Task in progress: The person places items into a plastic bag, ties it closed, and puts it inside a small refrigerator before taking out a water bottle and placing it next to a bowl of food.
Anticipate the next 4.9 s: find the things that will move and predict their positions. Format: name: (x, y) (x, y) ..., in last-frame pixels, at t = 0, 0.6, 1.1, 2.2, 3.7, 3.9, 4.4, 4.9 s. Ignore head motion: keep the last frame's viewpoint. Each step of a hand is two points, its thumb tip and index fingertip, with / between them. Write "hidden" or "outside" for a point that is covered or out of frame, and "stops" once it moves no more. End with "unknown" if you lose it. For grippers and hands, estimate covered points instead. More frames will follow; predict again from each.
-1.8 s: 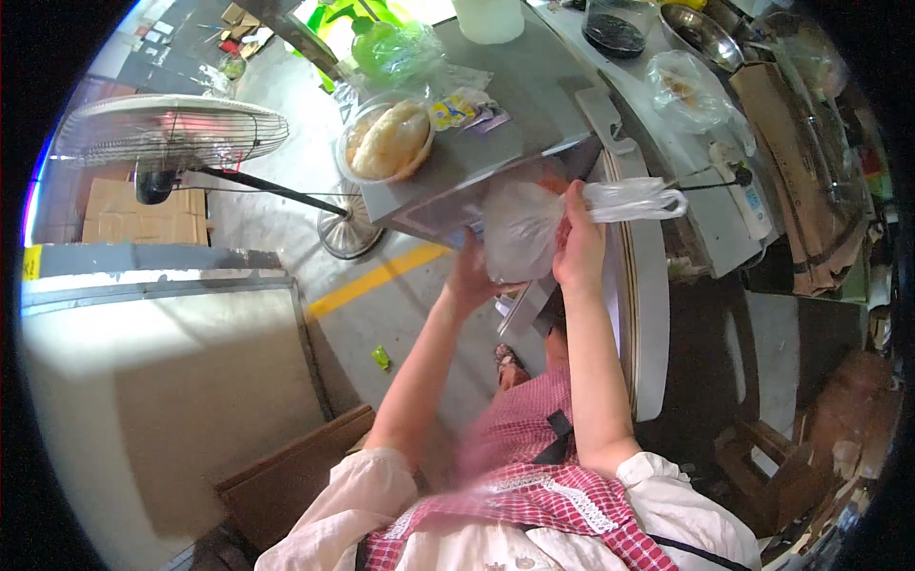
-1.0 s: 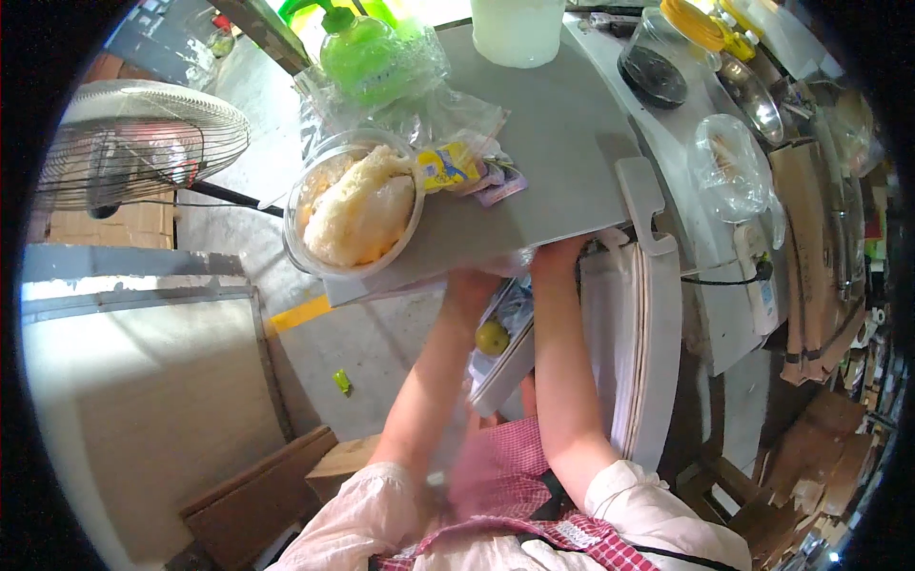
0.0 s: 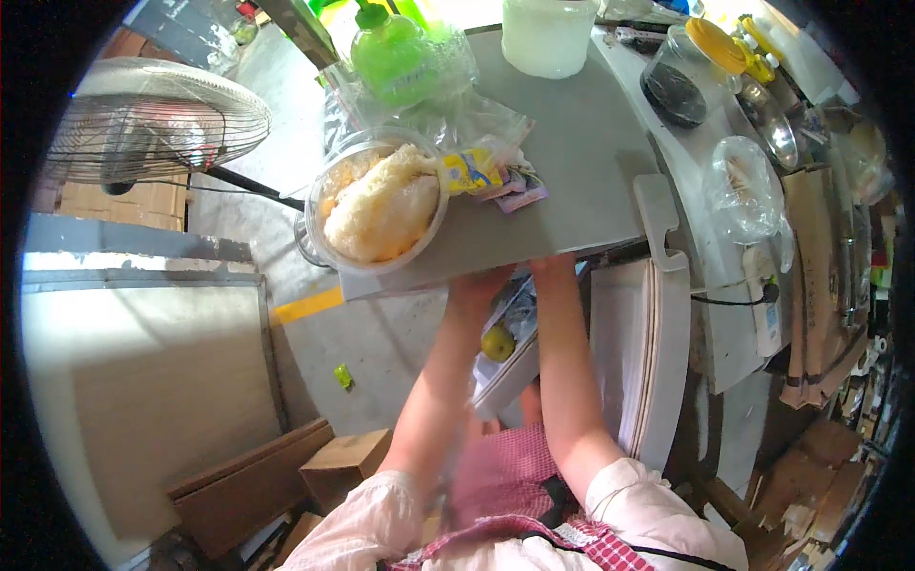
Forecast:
grey upper refrigerator door: (652, 364) (652, 364) (652, 364) (652, 364) (543, 293) (529, 283) (512, 281) (512, 281)
left hand: (451, 234)/(480, 215) (478, 242)/(500, 225) (481, 243)/(512, 255) (499, 291)/(490, 259) (369, 409)/(371, 391) (336, 399)/(329, 382) (351, 377)/(341, 353) (324, 426)/(302, 383)
right hand: (558, 192)/(548, 183) (598, 238)/(593, 224) (534, 387)/(543, 375) (518, 264)/(522, 232) (489, 321)/(501, 343) (464, 282)/(465, 293) (540, 266)/(522, 244) (630, 7)/outside

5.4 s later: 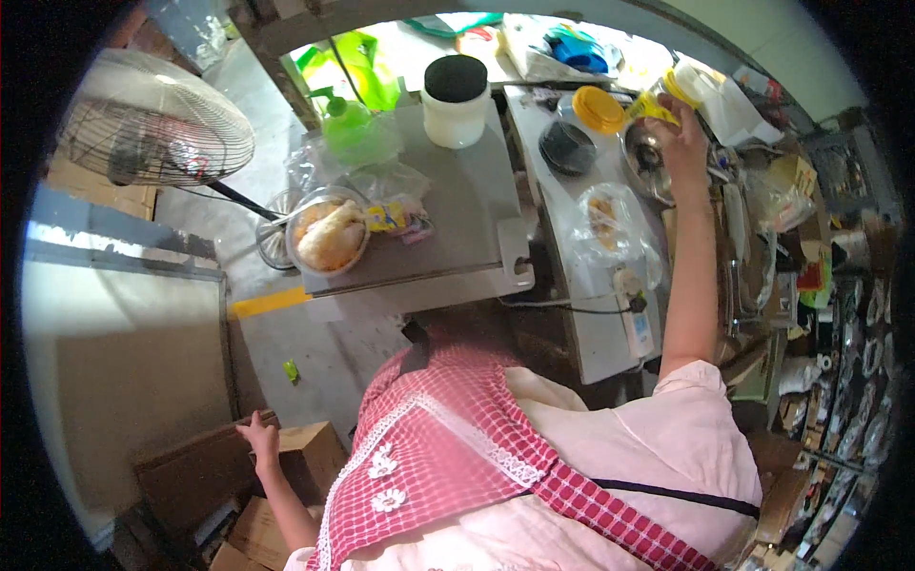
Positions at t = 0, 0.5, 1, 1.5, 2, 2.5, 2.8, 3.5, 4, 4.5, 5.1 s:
lower refrigerator door with white shelves: hidden hidden hidden hidden (377, 321) (441, 353) (470, 362) (463, 353) (343, 420) stops
clear plastic water bottle: hidden hidden hidden hidden hidden (407, 350) (407, 350) (436, 343) (337, 416) (271, 481) (258, 384)
white bottle cap: hidden hidden hidden hidden hidden (413, 350) (413, 350) hidden hidden (323, 408) (295, 305)
left hand: (266, 426)/(256, 405) (282, 390)/(270, 373) (292, 378)/(279, 349) (377, 321)/(363, 306) (375, 314)/(362, 301) (395, 353)/(404, 354) (424, 337)/(424, 332) (452, 349)/(448, 341) (366, 407)/(353, 394) (305, 440)/(280, 418) (309, 358)/(260, 335)
right hand: (650, 117)/(659, 97) (651, 211)/(653, 187) (570, 233)/(565, 226) (474, 370)/(474, 355) (446, 420)/(448, 403) (478, 388)/(484, 391) (500, 403)/(511, 405) (489, 406)/(506, 389) (372, 419)/(354, 391) (298, 438)/(299, 426) (272, 234)/(275, 202)

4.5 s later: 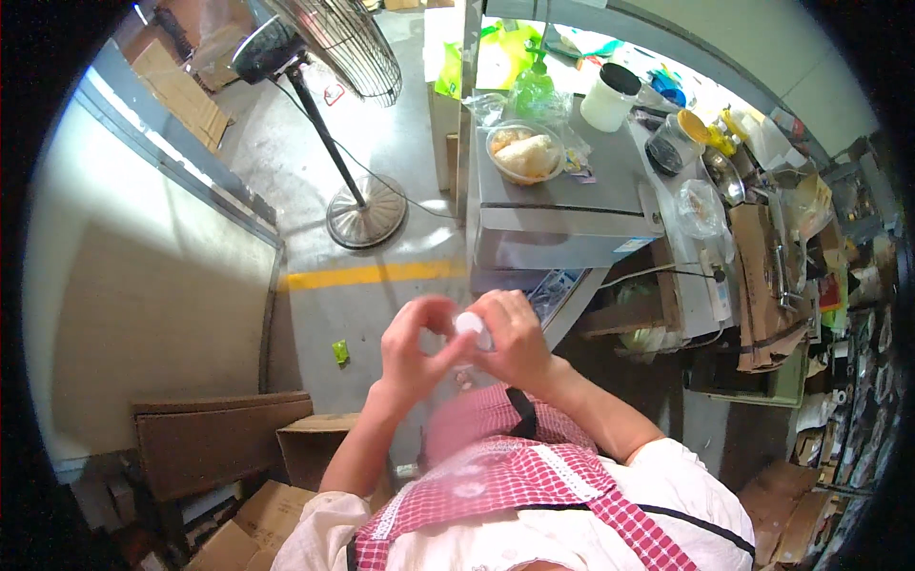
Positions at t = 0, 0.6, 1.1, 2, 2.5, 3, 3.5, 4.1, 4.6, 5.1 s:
clear plastic water bottle: (466, 350) (458, 244) (480, 178) (472, 159) (479, 152) (480, 158) (470, 150) (483, 158) (492, 120) (505, 92)
white bottle cap: (469, 325) (447, 224) (442, 186) (476, 184) (488, 173) (491, 176) (466, 176) (485, 179) (492, 107) (491, 78)
clear plastic spoon: (489, 133) (491, 137) (515, 123) (549, 138) (551, 135) (545, 138) (548, 135) (541, 129) hidden hidden
left hand: (469, 340)/(449, 305) (477, 261)/(434, 222) (494, 213)/(456, 178) (488, 211)/(466, 170) (495, 207)/(473, 164) (497, 211)/(473, 169) (489, 201)/(464, 159) (492, 207)/(467, 157) (500, 167)/(470, 119) (516, 137)/(480, 93)
right hand: (459, 337)/(475, 314) (475, 136)/(477, 115) (522, 115)/(522, 112) (563, 135)/(561, 128) (568, 129)/(568, 121) (562, 136)/(558, 128) (566, 138)/(561, 130) (560, 136)/(555, 124) (491, 96)/(527, 98) (515, 61)/(501, 52)

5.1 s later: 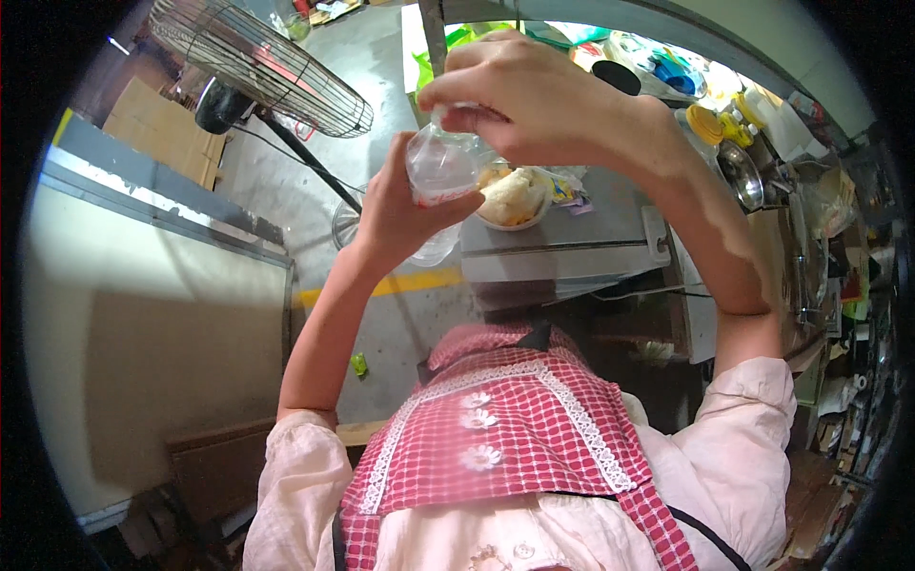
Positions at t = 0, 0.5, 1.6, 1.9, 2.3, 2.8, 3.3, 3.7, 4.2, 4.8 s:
clear plastic water bottle: (442, 171) (440, 204) (416, 204) (412, 204) (406, 203) (406, 202) (406, 201) (404, 203) (404, 202) (412, 200)
white bottle cap: (449, 114) (456, 146) (569, 164) (569, 164) (566, 164) (565, 165) (567, 165) (567, 165) (570, 168) (576, 160)
left hand: (478, 198)/(433, 144) (464, 231)/(430, 180) (424, 228)/(415, 179) (419, 225)/(413, 177) (414, 223)/(411, 174) (411, 225)/(413, 171) (409, 224)/(411, 174) (410, 225)/(410, 175) (408, 224)/(409, 173) (420, 225)/(411, 174)
right hand: (456, 114)/(438, 103) (464, 168)/(457, 130) (572, 181)/(561, 149) (565, 182)/(560, 149) (562, 180)/(559, 148) (559, 181)/(556, 150) (562, 181)/(558, 150) (564, 183)/(558, 151) (566, 183)/(561, 153) (572, 176)/(570, 143)

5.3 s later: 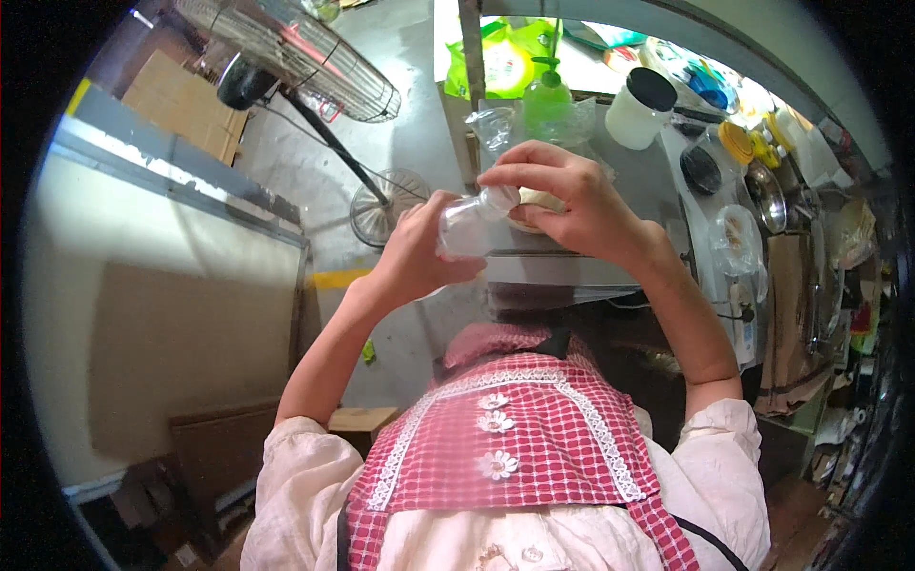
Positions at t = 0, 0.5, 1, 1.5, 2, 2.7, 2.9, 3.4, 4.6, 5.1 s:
lower refrigerator door with white shelves: hidden hidden hidden hidden (530, 347) (537, 311) (545, 330) (601, 358) (589, 354) (594, 353)
clear plastic water bottle: (463, 230) (447, 309) (447, 345) (449, 382) (428, 416) (419, 380) (440, 375) (518, 373) (545, 360) (545, 360)
white bottle cap: (502, 196) (460, 281) (439, 321) (456, 359) (388, 373) (420, 367) (446, 365) (526, 368) (549, 363) (549, 363)
left hand: (475, 265)/(457, 203) (456, 340)/(451, 283) (456, 378)/(461, 321) (469, 400)/(441, 355) (436, 404)/(424, 379) (444, 381)/(418, 364) (458, 381)/(436, 362) (531, 383)/(519, 359) (531, 383)/(517, 373) (462, 403)/(458, 397)
right hand: (517, 211)/(487, 180) (457, 298)/(497, 282) (452, 342)/(458, 317) (476, 386)/(479, 349) (507, 382)/(514, 376) (503, 310)/(501, 294) (514, 355)/(511, 341) (611, 405)/(636, 395) (589, 413)/(612, 399) (602, 414)/(624, 403)

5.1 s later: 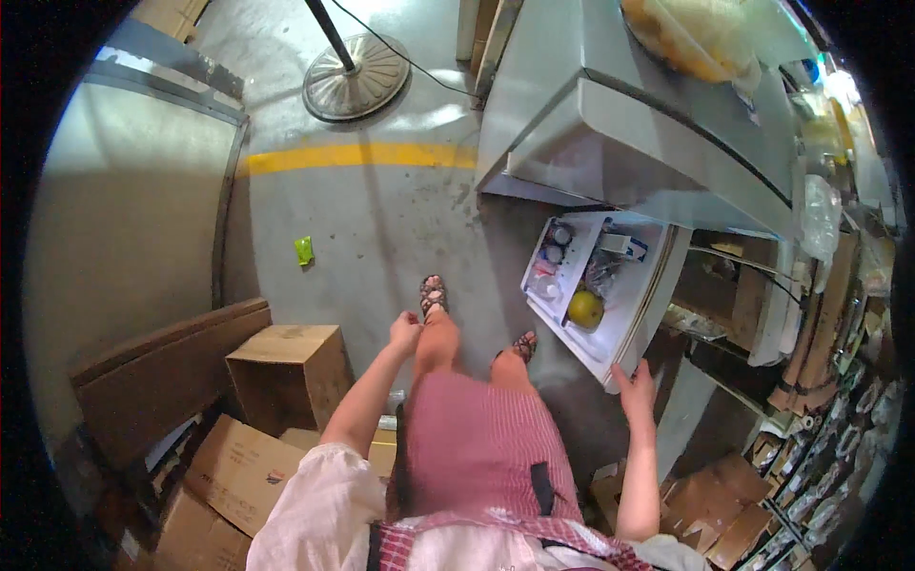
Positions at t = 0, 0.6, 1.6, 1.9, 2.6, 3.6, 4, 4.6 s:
lower refrigerator door with white shelves: (612, 288) (614, 291) (616, 287) (605, 288) (584, 264) (609, 213) (643, 231) (643, 231)
left hand: (421, 325)/(415, 317) (395, 321)/(393, 316) (373, 360)/(373, 357) (364, 362)/(363, 360) (352, 359)/(350, 353) (324, 316)/(320, 309) (398, 143)/(388, 117) (301, 282)/(306, 267)
right hand: (612, 370)/(635, 358) (631, 373)/(654, 364) (627, 364)/(649, 361) (622, 361)/(643, 358) (557, 308)/(578, 332) (571, 221)/(557, 202) (758, 161)/(751, 150) (327, 164)/(363, 101)

